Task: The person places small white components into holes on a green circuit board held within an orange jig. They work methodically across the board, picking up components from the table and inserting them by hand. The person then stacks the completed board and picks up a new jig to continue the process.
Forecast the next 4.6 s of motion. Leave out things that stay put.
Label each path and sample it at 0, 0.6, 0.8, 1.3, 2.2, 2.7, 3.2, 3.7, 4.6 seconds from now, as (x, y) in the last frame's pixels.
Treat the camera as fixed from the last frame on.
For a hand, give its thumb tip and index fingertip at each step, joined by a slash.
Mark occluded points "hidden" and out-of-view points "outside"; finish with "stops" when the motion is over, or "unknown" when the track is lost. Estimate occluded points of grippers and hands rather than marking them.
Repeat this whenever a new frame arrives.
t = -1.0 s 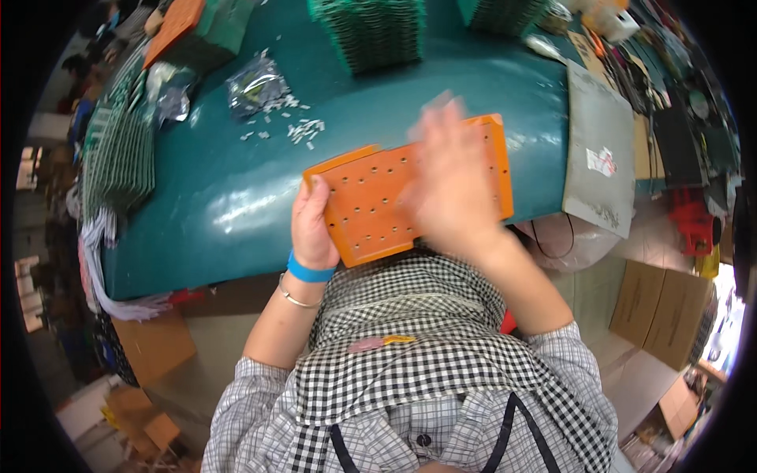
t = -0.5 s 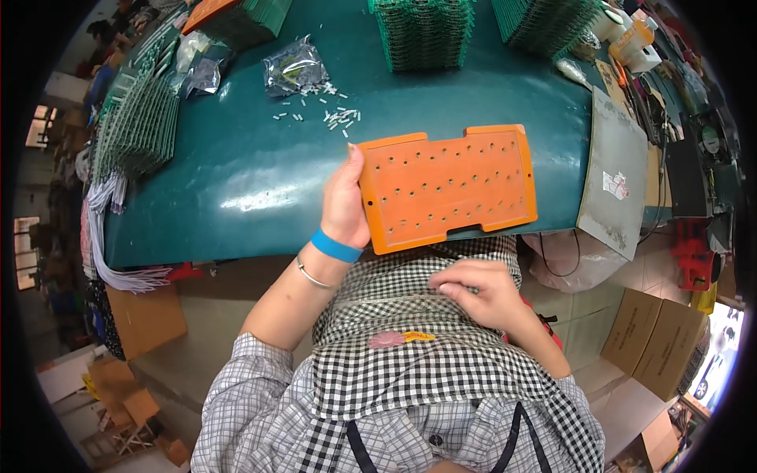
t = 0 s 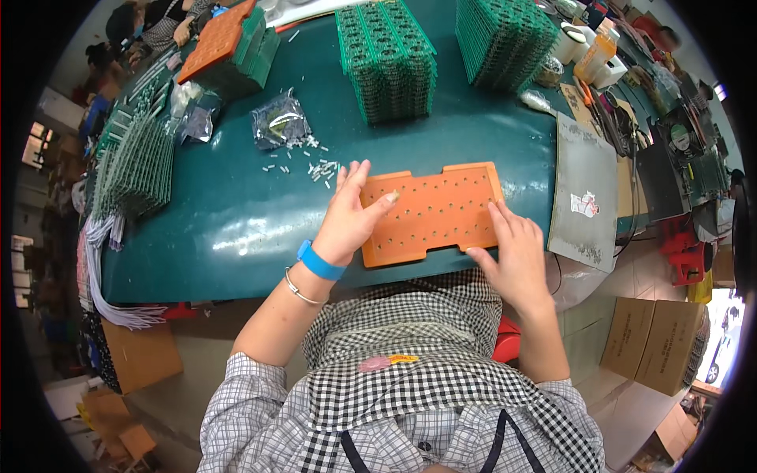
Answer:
green circuit board panel: (383, 31) (383, 31) (384, 36) (368, 14) (436, 217) (434, 209) (435, 212) (429, 213) (425, 218)
left hand: (392, 198)/(367, 162) (348, 88)/(342, 88) (352, 87)/(348, 88) (319, 75)/(313, 66) (365, 260)/(375, 251) (357, 243)/(366, 220) (359, 242)/(366, 222) (369, 212)/(377, 186) (367, 223)/(371, 188)
right hand: (477, 248)/(493, 207) outside (408, 8)/(406, 8) outside (498, 186)/(485, 173) (494, 202)/(490, 182) (499, 214)/(496, 194) (459, 198)/(452, 176) (436, 201)/(431, 183)

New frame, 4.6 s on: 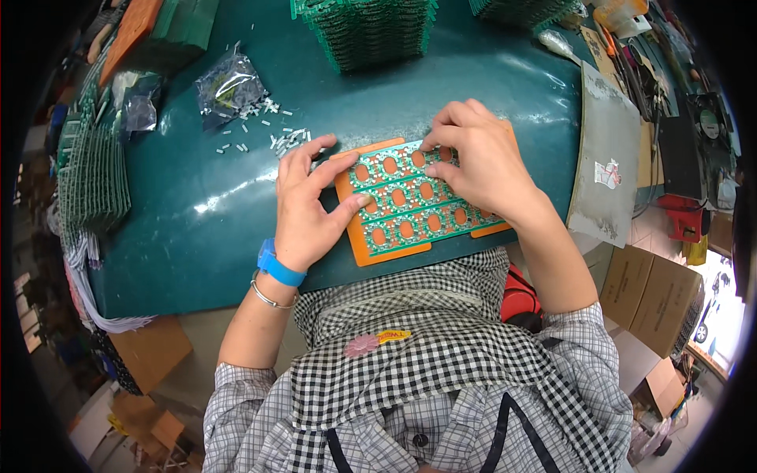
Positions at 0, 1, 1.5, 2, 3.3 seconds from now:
left hand: (353, 198)/(354, 157) (362, 238)/(355, 209) (365, 251)/(359, 231) (379, 179)/(378, 153) (339, 186)/(338, 150)
right hand: (438, 167)/(432, 145) (442, 206)/(443, 185) (450, 230)/(458, 205) (462, 163)/(463, 139) (613, 220)/(609, 216)

